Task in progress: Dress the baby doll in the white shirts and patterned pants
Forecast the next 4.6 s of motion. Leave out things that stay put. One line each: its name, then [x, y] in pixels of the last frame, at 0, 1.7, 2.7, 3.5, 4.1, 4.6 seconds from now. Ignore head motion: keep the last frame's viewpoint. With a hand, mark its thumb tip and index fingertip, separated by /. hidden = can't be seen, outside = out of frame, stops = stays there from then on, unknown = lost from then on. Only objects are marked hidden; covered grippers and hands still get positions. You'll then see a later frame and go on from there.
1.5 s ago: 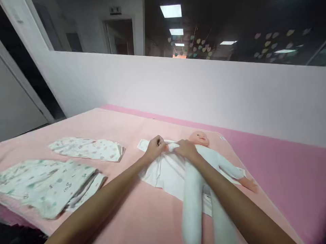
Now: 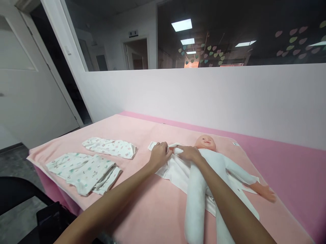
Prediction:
baby doll: [210, 173] [186, 169] [181, 166] [181, 163] [183, 160] [178, 160]
white baby shirt with pink print: [179, 171] [173, 161] [170, 161] [191, 172] [207, 187] [205, 185]
left hand: [169, 149]/[167, 151] [152, 145]/[147, 149] [145, 148]/[144, 150] [145, 144]/[147, 142] [212, 178]/[211, 166] [203, 156]/[206, 147]
right hand: [179, 154]/[176, 146] [203, 167]/[202, 165] [197, 164]/[201, 164] [204, 170]/[202, 164] [218, 164]/[211, 169] unknown

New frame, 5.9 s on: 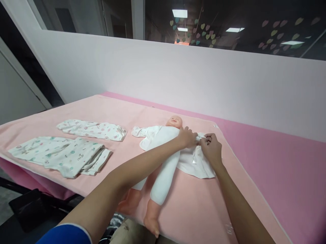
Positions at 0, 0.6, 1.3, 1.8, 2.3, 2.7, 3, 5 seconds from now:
baby doll: [166, 142] [181, 143] stops
white baby shirt with pink print: [187, 155] [182, 149] [177, 144] [178, 144] [177, 144] [179, 144] [179, 139] [176, 147]
left hand: [199, 143]/[194, 138] [165, 127]/[169, 126] [146, 132]/[144, 129] [156, 133]/[157, 129] unknown
right hand: [204, 139]/[205, 138] [194, 141]/[191, 142] [205, 143]/[203, 139] [199, 142]/[198, 135] [203, 158]/[206, 156] [210, 148]/[208, 153] [186, 162]/[186, 162] unknown

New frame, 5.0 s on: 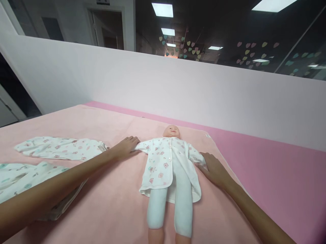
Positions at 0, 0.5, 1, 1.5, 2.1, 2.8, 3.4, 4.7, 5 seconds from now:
white baby shirt with pink print: [168, 164] [169, 155] [169, 155] [170, 152] [170, 155] [173, 153] [183, 157] [188, 162] [186, 162]
left hand: [141, 151]/[139, 146] [142, 140]/[138, 136] [132, 135]/[127, 135] [154, 173]/[156, 164] [147, 167]/[146, 169] [184, 133]/[180, 136] [190, 140]/[188, 138] unknown

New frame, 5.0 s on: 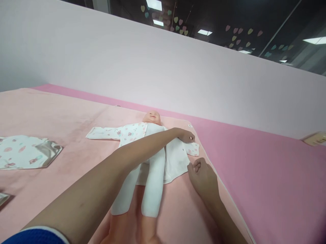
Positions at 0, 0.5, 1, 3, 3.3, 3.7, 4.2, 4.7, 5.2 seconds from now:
white baby shirt with pink print: [166, 155] [154, 153] [150, 149] outside stops
left hand: [192, 142]/[193, 143] [169, 130]/[166, 124] [145, 126]/[139, 128] unknown
right hand: [191, 165]/[195, 167] [191, 162]/[191, 154] [127, 154]/[132, 162] unknown

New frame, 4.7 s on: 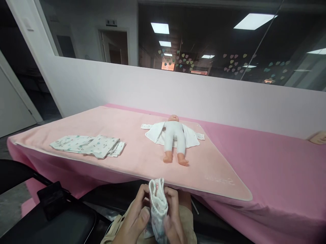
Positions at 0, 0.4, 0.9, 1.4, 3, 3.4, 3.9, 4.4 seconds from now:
pink-patterned baby pants: [158, 207] [164, 214] [166, 221] [142, 222] [173, 194] [167, 194] [166, 207] [164, 217]
left hand: [152, 206]/[155, 192] [158, 212]/[156, 199] [148, 209]/[139, 197] [148, 222]/[147, 209] [166, 211]/[165, 194] [170, 182]/[166, 180] [167, 175]/[167, 173] [167, 197]/[162, 195]
right hand: [164, 214]/[158, 188] [161, 214]/[160, 197] [189, 209]/[197, 203] [159, 241]/[157, 224] [180, 214]/[180, 213] [165, 232]/[160, 206] [166, 233]/[163, 210] unknown

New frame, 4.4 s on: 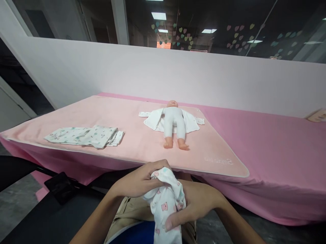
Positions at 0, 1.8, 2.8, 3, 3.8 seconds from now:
pink-patterned baby pants: [167, 203] [184, 150] [174, 150] [172, 151] [182, 140]
left hand: [169, 181]/[165, 179] [178, 156]/[185, 148] [164, 143]/[164, 141] [165, 142]/[166, 144] [167, 133]/[166, 130]

